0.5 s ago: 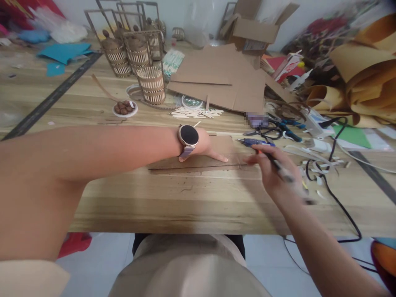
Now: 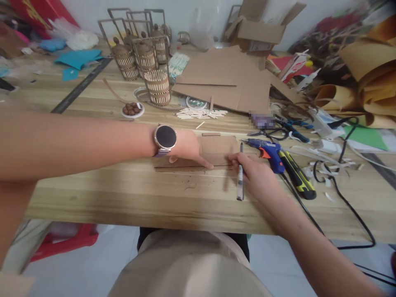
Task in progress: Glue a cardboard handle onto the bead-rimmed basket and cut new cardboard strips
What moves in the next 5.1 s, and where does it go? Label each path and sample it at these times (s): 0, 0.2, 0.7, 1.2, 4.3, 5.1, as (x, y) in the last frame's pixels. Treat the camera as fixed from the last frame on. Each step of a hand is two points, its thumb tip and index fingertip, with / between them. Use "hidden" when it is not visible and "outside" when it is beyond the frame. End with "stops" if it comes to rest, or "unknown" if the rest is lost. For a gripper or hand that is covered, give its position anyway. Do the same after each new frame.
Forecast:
black and clear pen: (241, 172) (240, 173) (246, 179) (232, 167) (199, 166) (202, 167)
left hand: (186, 161)/(202, 163) (168, 153)/(198, 162) (160, 153)/(196, 164) (176, 158)/(196, 159) unknown
right hand: (235, 164)/(229, 162) (235, 164)/(229, 163) (209, 165)/(201, 164) (213, 153)/(211, 151) (176, 168)/(175, 169) (180, 168)/(179, 170)

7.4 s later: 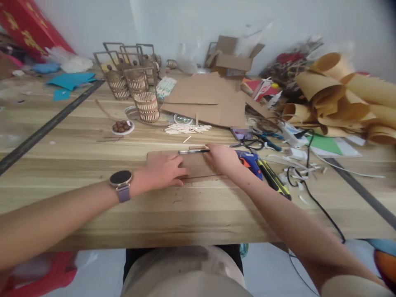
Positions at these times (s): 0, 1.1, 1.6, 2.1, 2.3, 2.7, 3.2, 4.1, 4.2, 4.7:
black and clear pen: (194, 151) (197, 140) stops
rectangular cardboard piece: (189, 166) (187, 168) (187, 167) (190, 166) (190, 166) (188, 167) (182, 168) stops
long ruler with a dark edge: (192, 173) (186, 155) (186, 147) stops
yellow and black utility knife: (273, 178) (301, 188) (320, 175) (230, 165) (225, 169) (228, 174) (223, 181) (212, 178) stops
left hand: (183, 183)/(187, 173) (183, 157)/(182, 155) (194, 178)/(189, 173) (192, 183)/(185, 165) (190, 186)/(183, 163) (188, 187)/(180, 165) (181, 190)/(177, 165) stops
right hand: (206, 153)/(207, 150) (278, 180)/(285, 184) (312, 159)/(305, 162) (218, 154)/(216, 154) (214, 158)/(216, 159) (220, 169)/(217, 160) (216, 182)/(208, 162) (205, 169)/(201, 165) (207, 172)/(204, 167) (211, 182)/(207, 164)

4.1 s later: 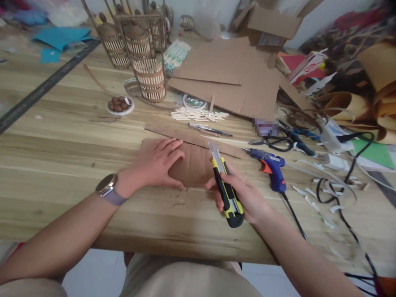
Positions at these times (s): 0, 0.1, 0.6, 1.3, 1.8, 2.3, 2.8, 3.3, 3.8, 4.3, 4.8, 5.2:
yellow and black utility knife: (226, 188) (229, 191) (229, 190) (208, 176) (198, 180) (194, 180) (189, 179) (189, 180) (193, 180) (195, 181) (197, 182) (198, 182)
left hand: (182, 191)/(181, 159) (183, 192)/(181, 159) (183, 190)/(181, 159) (185, 169)/(183, 156) (186, 169)/(183, 157) (188, 170)/(185, 154) stops
right hand: (217, 174)/(212, 166) (219, 179)/(215, 169) (224, 193)/(221, 168) (204, 178)/(205, 175) (198, 182)/(198, 178) (199, 180)/(198, 178) (209, 177)/(205, 189) (204, 179)/(200, 190) (212, 179)/(199, 181) (213, 180)/(201, 181) (218, 180)/(204, 182) (218, 181)/(205, 182)

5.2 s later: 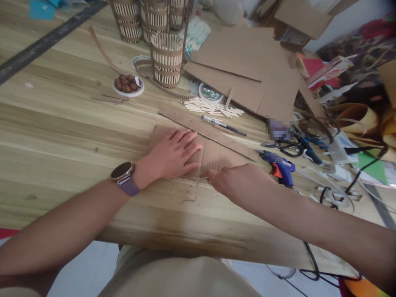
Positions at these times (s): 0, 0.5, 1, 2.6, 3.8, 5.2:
rectangular cardboard piece: (201, 157) (202, 157) (201, 156) (184, 152) stops
yellow and black utility knife: (208, 178) (211, 179) (215, 179) (212, 179) (224, 185) (241, 189)
right hand: (230, 180)/(215, 179) (234, 181)/(221, 182) (232, 180)/(221, 179) (234, 183)/(219, 178) (246, 186)/(228, 181) (264, 191)/(244, 187)

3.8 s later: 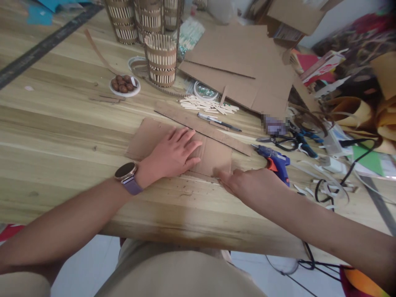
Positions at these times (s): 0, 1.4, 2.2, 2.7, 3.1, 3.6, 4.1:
yellow and black utility knife: (220, 180) (237, 184) (200, 169) (190, 168) (190, 168) (213, 176) hidden
left hand: (198, 159)/(198, 143) (198, 159)/(198, 144) (194, 144)/(198, 143) (192, 138)/(195, 142) (192, 141)/(196, 144) stops
right hand: (241, 180)/(224, 176) (258, 184)/(240, 182) (201, 172)/(207, 172) (195, 169)/(199, 173) (211, 170)/(201, 173) (222, 178)/(220, 175) unknown

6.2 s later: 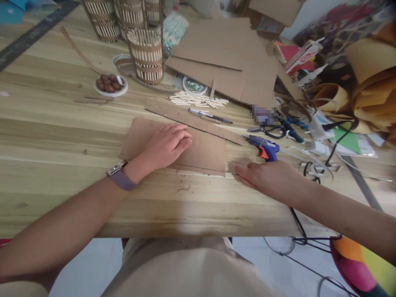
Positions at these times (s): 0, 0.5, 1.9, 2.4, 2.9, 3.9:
rectangular cardboard piece: (174, 148) (171, 158) (178, 167) (180, 169) (183, 169) (185, 168)
yellow and black utility knife: (235, 174) (247, 180) (274, 207) (266, 172) (199, 149) (195, 148)
left hand: (192, 140)/(190, 140) (187, 166)/(192, 132) (144, 135)/(145, 124) (135, 141)/(126, 129) (188, 129)/(187, 109) (188, 130)/(187, 111)
right hand: (240, 173)/(241, 175) (246, 182)/(249, 183) (271, 196)/(256, 197) (240, 153)/(244, 161) (198, 151)/(202, 150) (204, 151)/(201, 149)

